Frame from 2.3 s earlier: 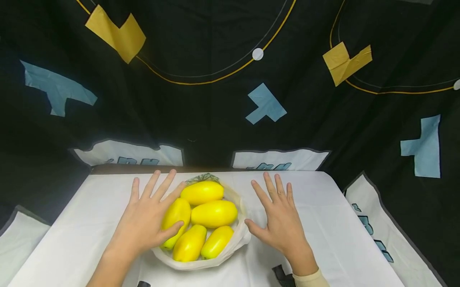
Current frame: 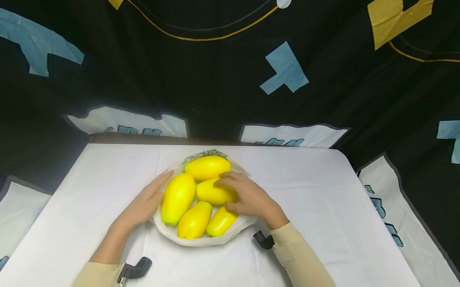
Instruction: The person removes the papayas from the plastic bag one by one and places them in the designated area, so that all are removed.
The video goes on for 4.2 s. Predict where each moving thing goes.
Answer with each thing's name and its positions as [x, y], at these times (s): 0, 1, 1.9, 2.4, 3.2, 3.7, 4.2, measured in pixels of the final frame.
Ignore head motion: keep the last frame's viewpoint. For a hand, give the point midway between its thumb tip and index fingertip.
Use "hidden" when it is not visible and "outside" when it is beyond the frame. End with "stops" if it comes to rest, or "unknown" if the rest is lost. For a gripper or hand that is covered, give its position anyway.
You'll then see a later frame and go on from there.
large yellow papaya: [218, 191] [223, 188] [243, 172] [250, 171] [263, 169] [266, 173] [272, 177]
right hand: [216, 193] [222, 188] [240, 173] [247, 171] [260, 168] [264, 171] [268, 174]

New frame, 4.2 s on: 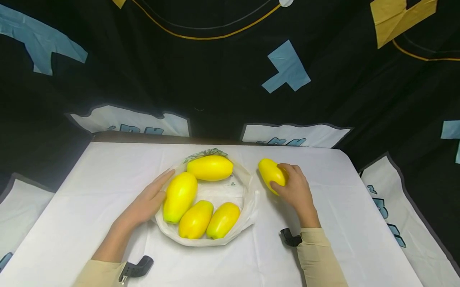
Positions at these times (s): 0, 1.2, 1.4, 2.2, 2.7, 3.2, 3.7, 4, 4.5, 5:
right hand: [269, 173] [264, 168] [261, 167] [245, 175] [229, 185] [223, 192] [219, 203] [215, 210] [210, 218] [213, 221]

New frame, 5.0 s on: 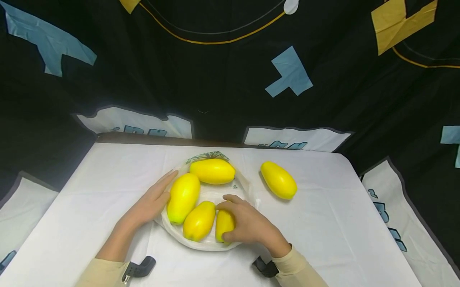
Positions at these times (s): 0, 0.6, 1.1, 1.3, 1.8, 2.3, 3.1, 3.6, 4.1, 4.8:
small yellow papaya: [226, 226] [229, 222] [234, 215] [238, 212] [247, 204] [259, 196] [277, 194] [286, 194] [294, 194] [304, 194]
right hand: [215, 221] [217, 219] [222, 211] [226, 208] [234, 201] [245, 193] [264, 190] [273, 190] [281, 190] [291, 190]

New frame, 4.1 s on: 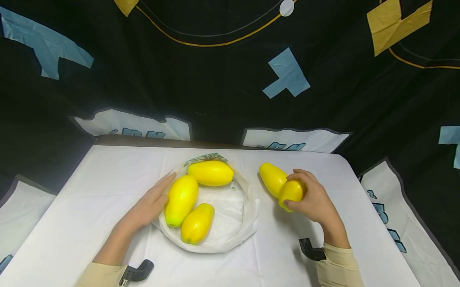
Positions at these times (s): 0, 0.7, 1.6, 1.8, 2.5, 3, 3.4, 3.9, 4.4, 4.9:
small yellow papaya: [292, 195] [302, 196] [312, 200] [311, 200] [307, 200] stops
right hand: [280, 191] [289, 192] [299, 195] [298, 194] [295, 194] [296, 186] [293, 180] [279, 180] [258, 184] [246, 190]

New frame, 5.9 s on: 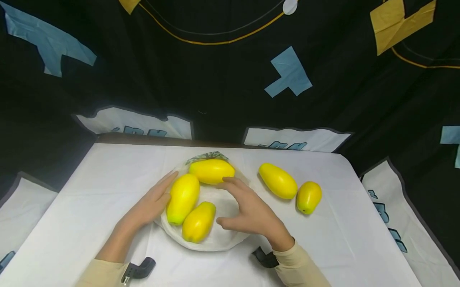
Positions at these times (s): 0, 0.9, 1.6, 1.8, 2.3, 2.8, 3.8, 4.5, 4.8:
medium yellow papaya: [198, 222] [198, 222] [199, 222] [198, 223] [202, 223] [207, 216] [229, 201] [249, 191] [257, 188]
right hand: [212, 203] [189, 218] [186, 222] [186, 226] [191, 227] [198, 223] [218, 208] [238, 197] [247, 193]

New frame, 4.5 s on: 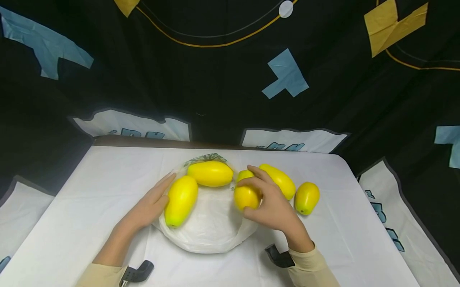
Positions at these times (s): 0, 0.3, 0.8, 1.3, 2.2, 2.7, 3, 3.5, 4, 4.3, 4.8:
medium yellow papaya: [247, 192] [255, 190] [266, 186] [279, 185] [304, 184] [319, 187] [324, 190] [330, 193] [333, 199] [333, 203] [330, 205]
right hand: [237, 198] [245, 194] [256, 191] [268, 188] [293, 184] [307, 188] [312, 190] [317, 191] [321, 194] [322, 197] [319, 201]

